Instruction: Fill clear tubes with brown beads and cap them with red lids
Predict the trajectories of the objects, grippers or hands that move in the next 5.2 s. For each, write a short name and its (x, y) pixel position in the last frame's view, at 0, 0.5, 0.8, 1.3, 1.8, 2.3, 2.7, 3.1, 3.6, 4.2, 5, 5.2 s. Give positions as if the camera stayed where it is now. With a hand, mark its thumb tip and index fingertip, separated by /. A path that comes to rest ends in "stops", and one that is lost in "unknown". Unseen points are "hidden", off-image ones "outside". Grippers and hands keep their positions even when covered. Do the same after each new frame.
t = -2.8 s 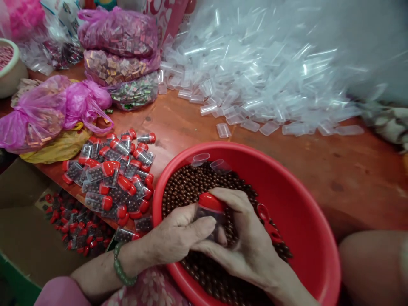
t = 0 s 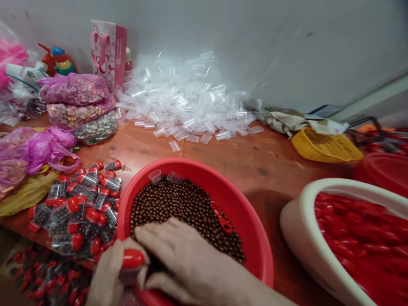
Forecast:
clear plastic tube: (175, 178) (170, 182) (176, 200) (175, 249) (168, 228) (165, 234) (163, 230) (158, 224) (161, 228) (167, 231) stops
red lid: (224, 222) (224, 222) (224, 222) (224, 222) (213, 219) (200, 215) (188, 212) (175, 223) (171, 214) (176, 224) (171, 222) (182, 222)
right hand: (148, 257)/(143, 227) (171, 186)/(172, 182) (170, 193)/(173, 196) (159, 233)/(175, 239) (190, 217)/(192, 220) (208, 208)/(206, 209) (203, 210)/(201, 207) (180, 227)/(177, 221) (172, 220)/(165, 206) (183, 229)/(165, 219) (178, 227)/(161, 218) (189, 226)/(171, 216)

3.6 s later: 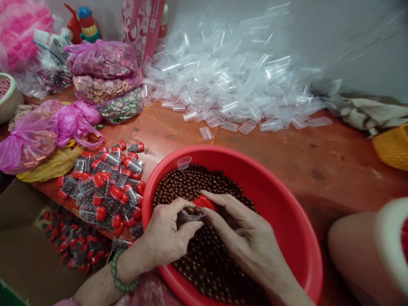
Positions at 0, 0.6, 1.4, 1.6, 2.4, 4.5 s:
red lid: (205, 203) (215, 215) (209, 213) (224, 214) (203, 211) hidden
left hand: (201, 224)/(202, 219) (207, 232)/(206, 230) (205, 230)/(203, 230) (205, 231)/(206, 230) (206, 230)/(209, 223) (80, 257)/(80, 251)
right hand: (206, 209)/(198, 194) (223, 222)/(204, 208) (216, 218)/(198, 206) (231, 220)/(209, 206) (209, 216)/(198, 201) (180, 173)/(184, 166)

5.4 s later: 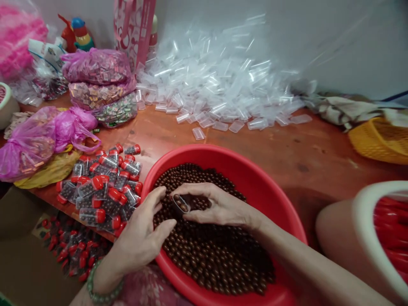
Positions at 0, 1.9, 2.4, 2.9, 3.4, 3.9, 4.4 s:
clear plastic tube: (182, 204) (254, 246) (221, 227) (215, 228) (199, 229) (190, 217) (188, 205)
handful of red lids: hidden hidden hidden (254, 199) (208, 189) stops
left hand: (175, 219)/(168, 188) (240, 238)/(235, 228) (217, 225)/(216, 219) (222, 230)/(212, 217) (216, 242)/(207, 224) (204, 227)/(201, 220) (201, 209)/(201, 207)

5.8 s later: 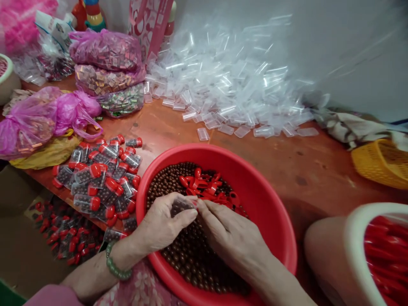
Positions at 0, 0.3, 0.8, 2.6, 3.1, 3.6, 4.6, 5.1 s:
clear plastic tube: (184, 205) (189, 210) (189, 216) hidden hidden hidden hidden hidden
red lid: (196, 203) (217, 201) (201, 209) hidden hidden hidden hidden hidden
handful of red lids: (207, 187) (207, 187) (207, 187) (207, 187) (207, 187) (207, 187) (235, 204) (233, 179)
left hand: (202, 213)/(199, 210) (206, 221)/(207, 215) (204, 226)/(209, 220) unknown
right hand: (208, 214)/(193, 205) (220, 204)/(216, 195) (207, 216)/(195, 202) (218, 205)/(205, 172) (245, 113)/(251, 102) (220, 116)/(234, 104) (217, 215)/(214, 206) (166, 175)/(169, 174)

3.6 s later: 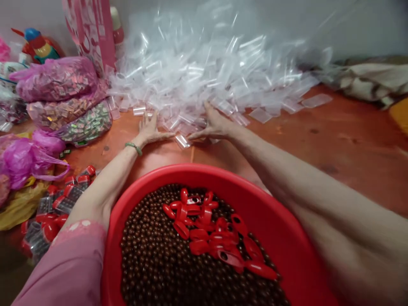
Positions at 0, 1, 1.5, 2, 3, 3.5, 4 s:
handful of red lids: (212, 231) (231, 254) (226, 226) stops
handful of clear tubes: hidden hidden hidden hidden (190, 128) (193, 124) (218, 185)
left hand: (173, 136)/(153, 109) (175, 138)/(160, 114) unknown
right hand: (192, 121)/(206, 102) (215, 258)/(209, 243) (143, 211)/(150, 205) (143, 304)/(137, 275) (198, 151)/(217, 107) (186, 135)/(194, 106) (219, 210)/(217, 156)

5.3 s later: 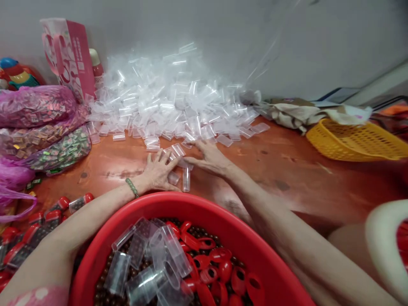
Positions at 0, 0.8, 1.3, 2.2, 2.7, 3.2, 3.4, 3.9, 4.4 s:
handful of clear tubes: hidden (163, 146) (160, 150) (170, 238) (170, 238) (170, 238) (170, 238) (172, 249) (179, 218)
clear plastic tube: (186, 178) (186, 178) (186, 178) (186, 178) (176, 161) (192, 163) (204, 164) hidden hidden
clear plastic tube: hidden hidden hidden (142, 173) (147, 159) (155, 144) (149, 141) hidden hidden
left hand: (182, 193)/(179, 157) (159, 151)/(154, 133) unknown
right hand: (183, 164)/(183, 145) (168, 164)/(170, 136) (157, 150)/(155, 140) (189, 188)/(185, 162) (166, 163)/(165, 153) (168, 160)/(173, 159) (193, 157)/(193, 161) outside/(137, 298) (166, 273)/(137, 272)

